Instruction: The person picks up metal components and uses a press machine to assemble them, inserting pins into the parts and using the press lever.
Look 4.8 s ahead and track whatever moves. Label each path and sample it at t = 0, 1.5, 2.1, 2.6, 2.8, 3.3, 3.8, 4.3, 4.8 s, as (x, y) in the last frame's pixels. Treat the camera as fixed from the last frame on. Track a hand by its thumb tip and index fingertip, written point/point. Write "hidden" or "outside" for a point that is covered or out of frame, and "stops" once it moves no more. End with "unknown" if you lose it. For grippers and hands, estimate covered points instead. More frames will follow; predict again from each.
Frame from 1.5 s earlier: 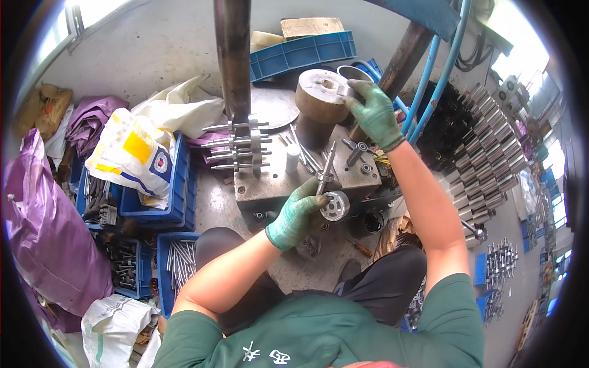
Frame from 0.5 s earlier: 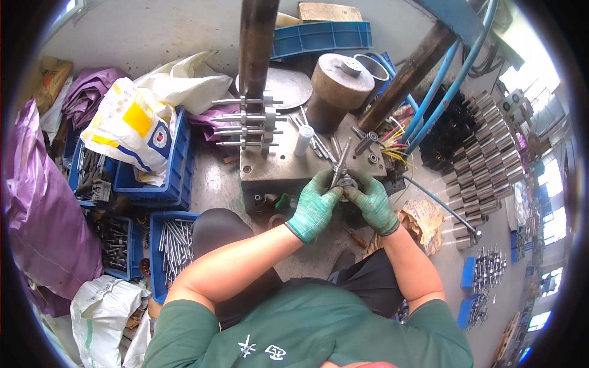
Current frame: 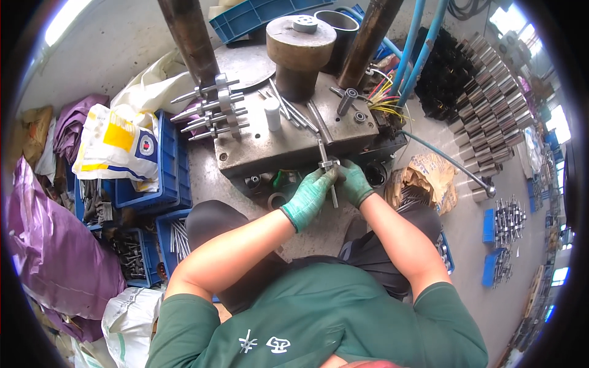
blue press lever with ball knob: (446, 161) (450, 149) (443, 118) (449, 130) (444, 148) (435, 152) (430, 166) stops
steel sleeve tube: (318, 121) (294, 86) outside outside outside outside outside outside outside
steel shaft with bearing: (328, 167) (317, 127) (284, 7) (295, 13) (293, 10) outside outside stops
left hand: (334, 172)/(342, 173) (324, 126)/(315, 98) outside outside (297, 1)/outside (305, 8)/(299, 9) (309, 8)/(303, 9) (313, 7)/(306, 10) (313, 6)/(307, 6)
right hand: (332, 164)/(330, 161) (484, 140)/(488, 128) (467, 67)/(470, 66) (476, 97)/(476, 96) (474, 141)/(475, 129) (459, 187)/(453, 171) (449, 213)/(447, 210) (445, 211)/(450, 213) (453, 205)/(453, 203)

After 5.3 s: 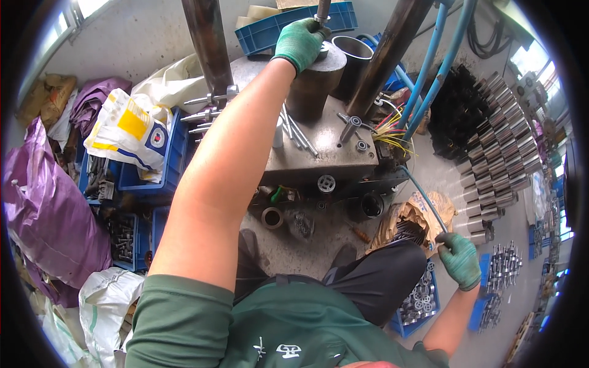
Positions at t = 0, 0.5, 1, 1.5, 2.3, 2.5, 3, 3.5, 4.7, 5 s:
blue press lever with ball knob: (426, 200) (451, 161) (422, 204) (424, 202) (426, 200) (426, 196) (426, 197) (453, 165) (450, 174) (448, 186)
steel sleeve tube: (324, 7) (319, 13) (318, 14) (318, 17) (320, 24) (320, 24) (318, 25) (320, 21) (323, 148) (318, 144)
round perforated metal rotor: (322, 52) (322, 52) (322, 52) (322, 52) (322, 52) (322, 52) (322, 52) (322, 52) (336, 198) (331, 202)
steel shaft with bearing: (321, 22) hidden hidden hidden hidden hidden hidden hidden (334, 190) (328, 192)
left hand: (328, 30)/(325, 27) (319, 18)/(320, 21) (310, 12)/(316, 18) (314, 17)/(321, 22) (358, 53)/(361, 47) (354, 52)/(359, 40) (269, 80)/(274, 44) (323, 38)/(321, 28) (328, 169)/(336, 177) (326, 171)/(334, 182)
right hand: (445, 244)/(442, 238) (498, 120)/(502, 109) (432, 258)/(432, 252) (434, 256)/(436, 254) (442, 248)/(439, 240) (448, 241)/(443, 233) (446, 243)/(441, 235) (500, 126)/(502, 121) (487, 151)/(489, 151) (484, 180)/(488, 177)

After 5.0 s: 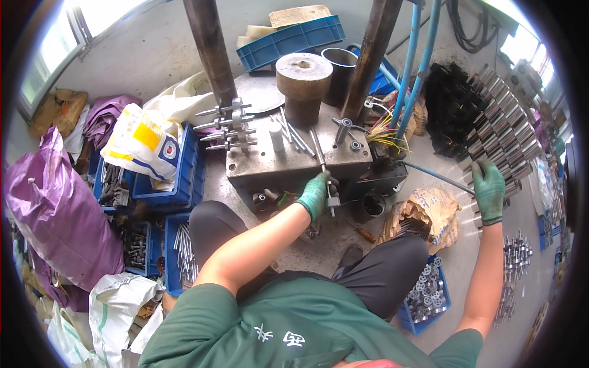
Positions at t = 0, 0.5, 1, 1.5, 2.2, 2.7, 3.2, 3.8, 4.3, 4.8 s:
round perforated metal rotor: (333, 201) (270, 181) (242, 159) stops
steel shaft with bearing: (329, 190) (260, 175) (226, 159) (237, 159) (232, 160) stops
steel shaft: hidden hidden hidden (299, 138) (299, 138) (303, 147) (319, 178) (338, 174) (341, 180) (336, 171)
small ball bearing: hidden hidden hidden hidden hidden (352, 142) (331, 153) (339, 144) (343, 155) (328, 168)
left hand: (328, 172)/(335, 182) (255, 160)/(256, 161) (220, 157)/(219, 158) (248, 166)/(237, 156) (313, 171)/(313, 150) (313, 177)/(315, 168) (318, 189)/(316, 185) (330, 200)/(332, 192) (331, 202)/(333, 193) (327, 195)/(329, 182)
right hand: (475, 165)/(479, 163) (381, 172)/(374, 160) (361, 148)/(358, 139) (349, 132)/(354, 118) (349, 136)/(349, 125) (351, 149)/(351, 141) (330, 157)/(328, 151) (343, 145)/(339, 137) (347, 149)/(338, 146) (333, 163)/(322, 162)

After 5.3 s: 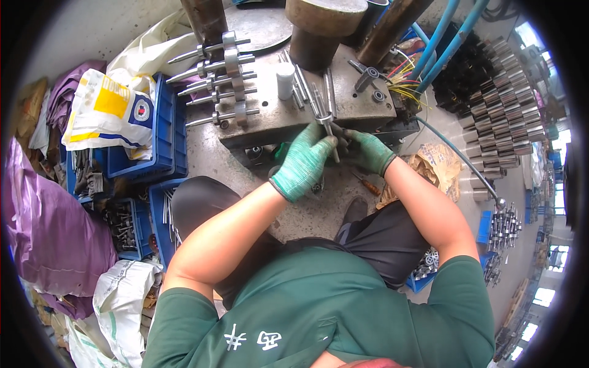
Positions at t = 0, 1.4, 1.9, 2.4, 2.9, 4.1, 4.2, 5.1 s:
blue press lever with ball knob: (461, 154) (461, 154) (461, 154) (458, 152) (455, 151) (459, 124) (461, 127) (440, 159)
steel sleeve tube: (330, 94) (336, 97) (336, 97) (332, 94) (323, 90) outside outside outside
round perforated metal rotor: hidden (346, 2) outside outside stops
steel shaft: (325, 121) (345, 135) (345, 134) (337, 134) (328, 127) outside outside outside
small ball bearing: (325, 119) (341, 122) (341, 120) (337, 121) (337, 125) outside outside outside
left hand: (333, 140)/(339, 131) (346, 136)/(345, 132) (347, 141)/(344, 133) (343, 142)/(343, 132) (341, 127)/(342, 97) outside outside outside
right hand: (346, 135)/(340, 137) (358, 12)/(357, 5) outside outside (481, 183)/(481, 171) (501, 105)/(501, 101) (502, 112)/(503, 105) (451, 213)/(454, 214)

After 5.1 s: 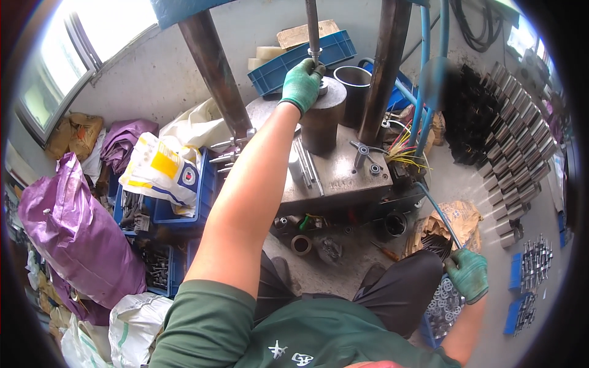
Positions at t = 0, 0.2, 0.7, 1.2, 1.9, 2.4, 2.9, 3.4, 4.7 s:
blue press lever with ball knob: (440, 213) (439, 213) (440, 212) (458, 168) (441, 211) (442, 212) (444, 212) (444, 210) (460, 163)
steel sleeve tube: (313, 25) (312, 27) (315, 37) (315, 33) (315, 36) (312, 44) (313, 48) (312, 45) (307, 35)
right hand: (449, 261)/(453, 262) (449, 259)/(454, 260) (455, 255)/(459, 255) (494, 115)/(498, 101) (455, 257)/(456, 253) (454, 260)/(455, 258) (457, 258)/(457, 255) (460, 250)/(458, 245) (484, 108)/(487, 104)

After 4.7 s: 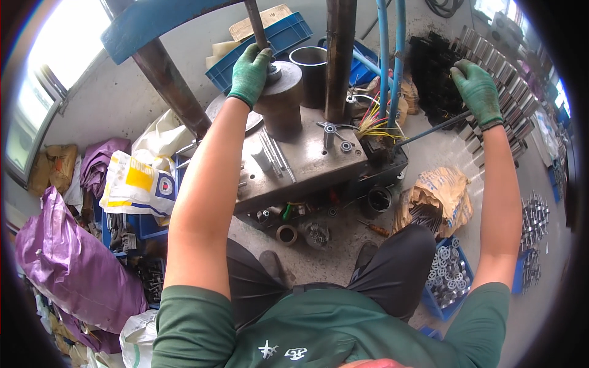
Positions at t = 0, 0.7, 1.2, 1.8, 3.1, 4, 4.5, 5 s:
blue press lever with ball knob: (437, 128) (441, 149) (439, 167) (445, 171) stops
steel sleeve tube: (256, 23) (302, 150) (294, 160) (300, 159) stops
round perforated metal rotor: (272, 74) (331, 212) (320, 212) (248, 187) (228, 178) stops
steel shaft: hidden (325, 201) (314, 203) (227, 184) (214, 183) stops
small ball bearing: hidden hidden (312, 195) (224, 183) (210, 184) stops
steel shaft: (284, 162) (284, 162) (284, 162) (284, 162) (292, 177) (321, 186) stops
left hand: (268, 50)/(270, 48) (313, 175)/(329, 187) (307, 182)/(320, 192) (217, 173)/(219, 175) (298, 194)/(293, 188) (329, 214)/(329, 203) (329, 208)/(325, 194) (326, 206)/(322, 192)
right hand: (454, 67)/(457, 64) (466, 115)/(467, 110) (470, 162)/(471, 154) (340, 206)/(336, 197) (334, 138)/(332, 126) (329, 155)/(323, 145) (325, 154)/(314, 157) (321, 160)/(318, 156)

